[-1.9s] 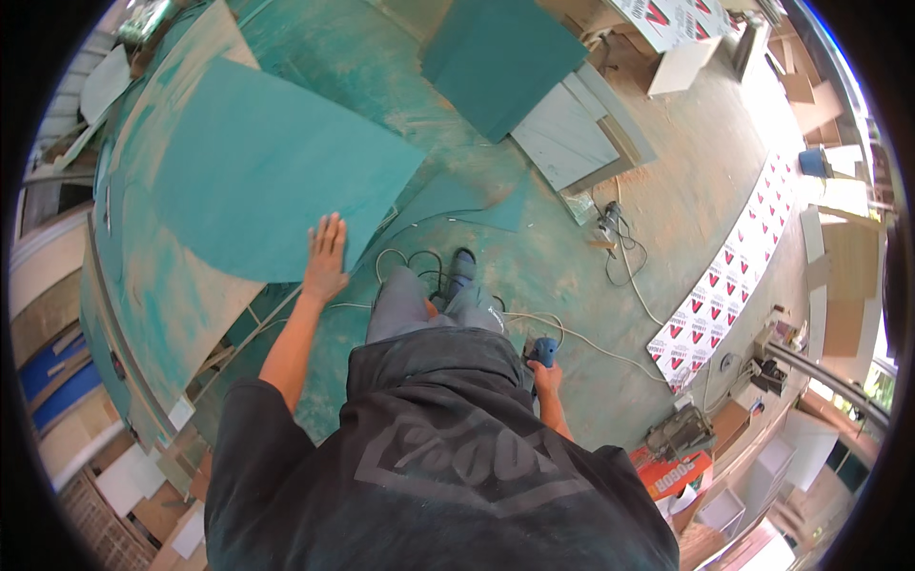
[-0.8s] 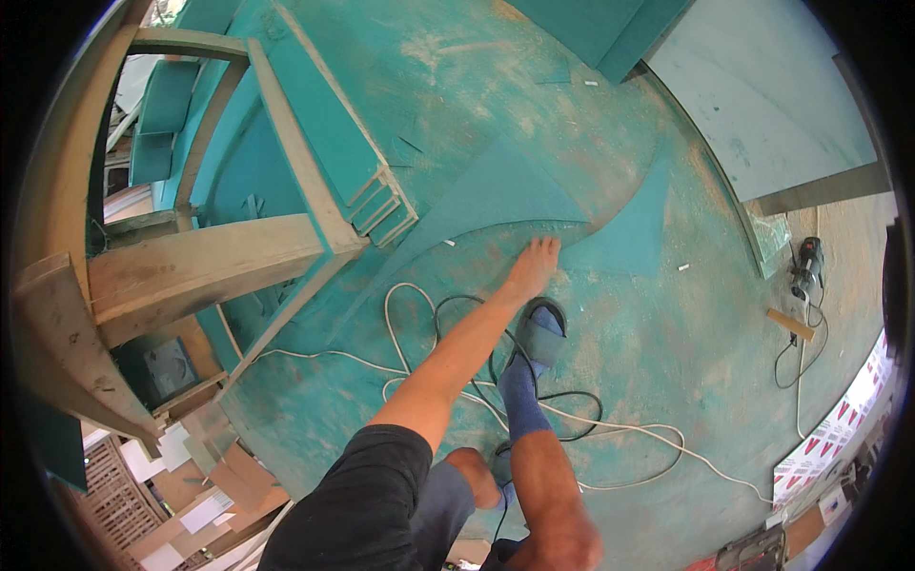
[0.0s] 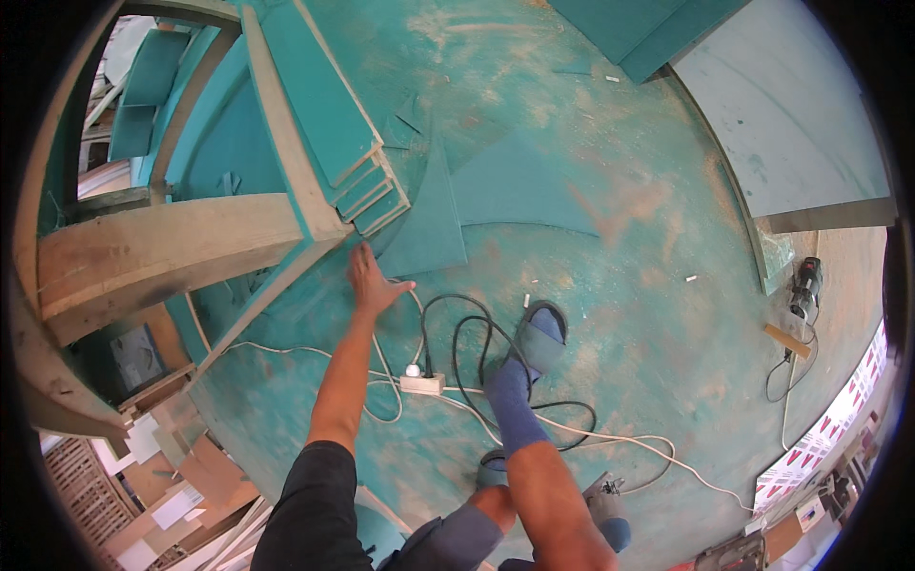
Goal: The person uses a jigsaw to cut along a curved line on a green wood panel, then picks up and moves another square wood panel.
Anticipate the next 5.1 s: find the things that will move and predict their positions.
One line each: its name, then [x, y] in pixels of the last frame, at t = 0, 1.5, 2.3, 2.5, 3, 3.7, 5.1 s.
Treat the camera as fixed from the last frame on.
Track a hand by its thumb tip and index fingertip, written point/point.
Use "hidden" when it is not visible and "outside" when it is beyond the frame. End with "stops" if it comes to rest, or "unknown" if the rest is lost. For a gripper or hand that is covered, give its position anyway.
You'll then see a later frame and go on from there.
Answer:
blue and grey jigsaw: [608, 517] [633, 520] [593, 563] outside hidden hidden hidden
large green wood panel with curved edge: [55, 235] [55, 235] [55, 235] [55, 235] hidden hidden [112, 159]
long curved green offcut: [509, 188] [115, 364] hidden hidden hidden hidden hidden
left hand: [411, 282]/[363, 242] [199, 339]/[168, 347] [349, 475]/[342, 458] outside unknown
right hand: [578, 553]/[580, 554] [619, 539]/[626, 530] outside outside unknown

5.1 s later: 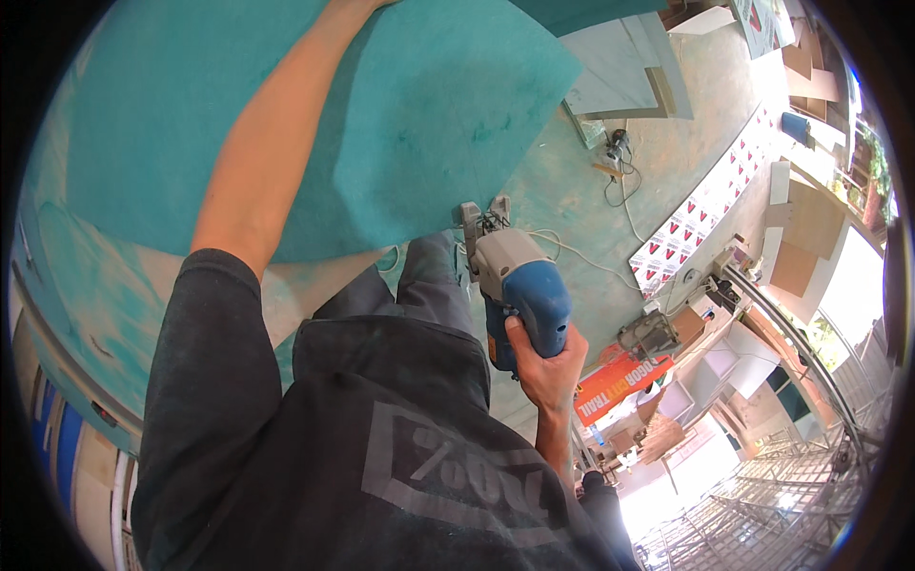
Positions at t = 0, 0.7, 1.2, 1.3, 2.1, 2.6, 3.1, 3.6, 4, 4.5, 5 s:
blue and grey jigsaw: [515, 283] [519, 285] [521, 286] [521, 285] [522, 285] [523, 282] [521, 279] [520, 273] [520, 266] [522, 252] [523, 240]
large green wood panel with curved edge: [336, 121] [340, 125] [340, 128] [340, 130] [352, 136] stops
right hand: [514, 322]/[524, 311] [520, 319]/[527, 311] [522, 320]/[529, 315] [522, 320]/[528, 314] [524, 318]/[529, 319] [525, 314]/[529, 315] [526, 312]/[530, 313] [526, 308]/[530, 314] [526, 303]/[531, 307] [530, 292]/[535, 295] [529, 283]/[536, 285]

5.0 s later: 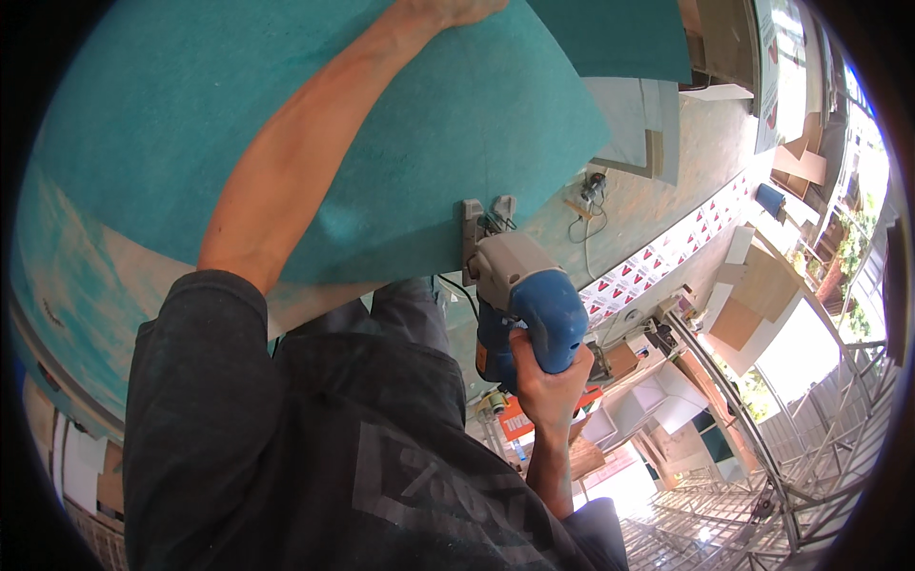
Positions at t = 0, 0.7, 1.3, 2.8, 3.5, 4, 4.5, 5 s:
blue and grey jigsaw: [520, 291] [525, 278] [528, 268] [508, 305] [513, 292] [518, 284] stops
large green wood panel with curved edge: [360, 134] [358, 134] [351, 136] [297, 153] [299, 156] [296, 168] [292, 173] [287, 174]
left hand: outside outside outside [529, 39]/[505, 29] [524, 42]/[501, 32] [524, 47]/[500, 43] [526, 56]/[502, 50] [529, 60]/[503, 55]
right hand: [520, 332]/[524, 333] [526, 319]/[529, 322] [529, 311]/[531, 317] [507, 346]/[510, 344] [514, 328]/[517, 335] [516, 326]/[520, 320] [521, 320]/[523, 329] [518, 317]/[520, 330]

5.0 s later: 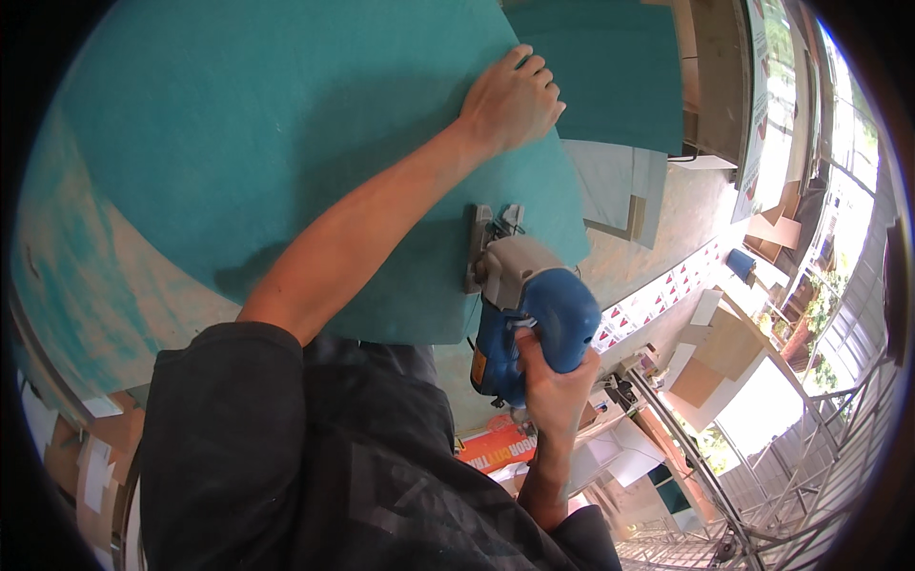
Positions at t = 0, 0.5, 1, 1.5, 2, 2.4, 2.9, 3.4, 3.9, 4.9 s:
blue and grey jigsaw: [528, 295] [522, 307] [526, 309] [534, 296] [545, 282] [549, 266] [555, 249] [560, 236] [562, 222] [568, 185]
large green wood panel with curved edge: [315, 160] [356, 151] [364, 151] [360, 147] [361, 144] [361, 138] [361, 131] [358, 127] stops
left hand: [561, 104]/[539, 96] outside outside outside outside outside outside stops
right hand: [528, 329]/[528, 342] [520, 347]/[523, 347] [525, 350]/[530, 342] [536, 338]/[539, 337] [546, 325]/[548, 327] [555, 310]/[555, 312] [559, 295]/[560, 298] [563, 288]/[563, 284] [567, 273]/[567, 265] [574, 228]/[578, 232]

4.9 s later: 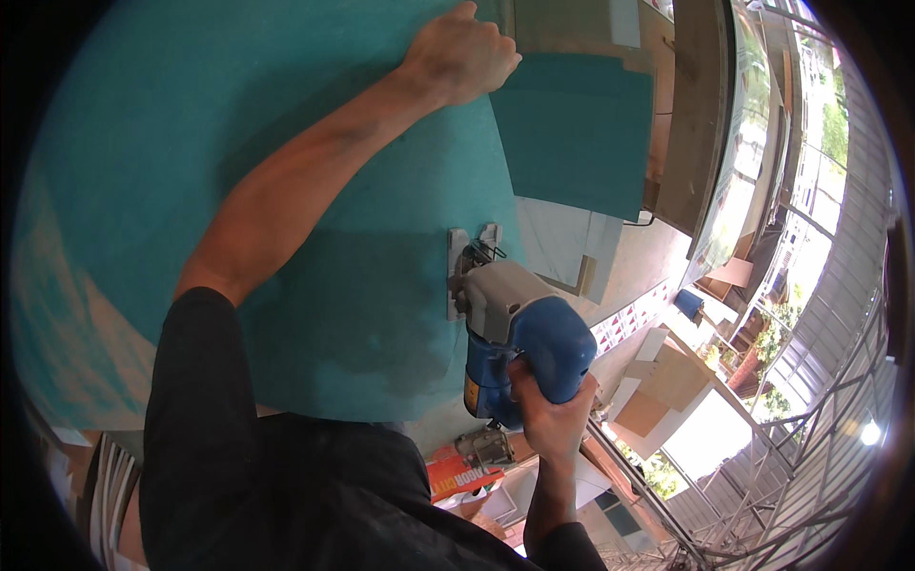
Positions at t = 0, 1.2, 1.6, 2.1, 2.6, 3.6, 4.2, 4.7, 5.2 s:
blue and grey jigsaw: [516, 321] [493, 360] [499, 352] [506, 335] [499, 331] [487, 362] [501, 349] [508, 343] [510, 336]
large green wood panel with curved edge: [322, 221] [285, 193] [280, 187] [279, 182] [279, 149] [306, 183] [303, 184] [301, 185] [301, 192]
left hand: [500, 65]/[473, 68] [519, 131]/[476, 141] [522, 136]/[481, 138] [521, 132]/[478, 134] [522, 131]/[477, 133] outside unknown
right hand: [517, 363]/[520, 363] [490, 405]/[495, 404] [497, 397]/[500, 397] [503, 385]/[506, 379] [497, 370]/[501, 367] [488, 404]/[488, 404] [501, 393]/[501, 386] [501, 388]/[508, 376] [508, 378]/[513, 373]

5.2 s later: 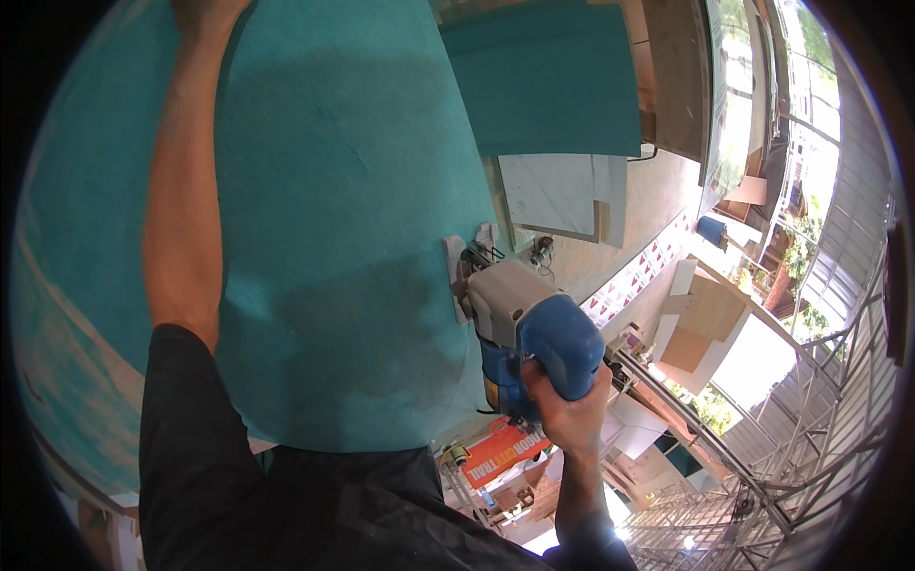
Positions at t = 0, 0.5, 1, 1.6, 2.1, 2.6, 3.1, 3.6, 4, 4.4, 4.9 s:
blue and grey jigsaw: [523, 320] [525, 314] [529, 299] [531, 284] [533, 271] [534, 258] [533, 248] [532, 234] [531, 226] [531, 217] [529, 204]
large green wood panel with curved edge: [279, 221] [273, 214] [270, 195] [265, 189] [262, 191] [259, 177] [259, 166] [259, 161] [248, 161] [245, 157] [236, 152]
right hand: [529, 365]/[534, 358] [531, 358]/[534, 359] [535, 345]/[539, 338] [540, 334]/[540, 323] [543, 322]/[543, 313] [544, 307]/[542, 297] [545, 300]/[544, 288] [543, 287]/[543, 273] [546, 280]/[546, 268] [549, 269]/[549, 260] [548, 258]/[551, 255]

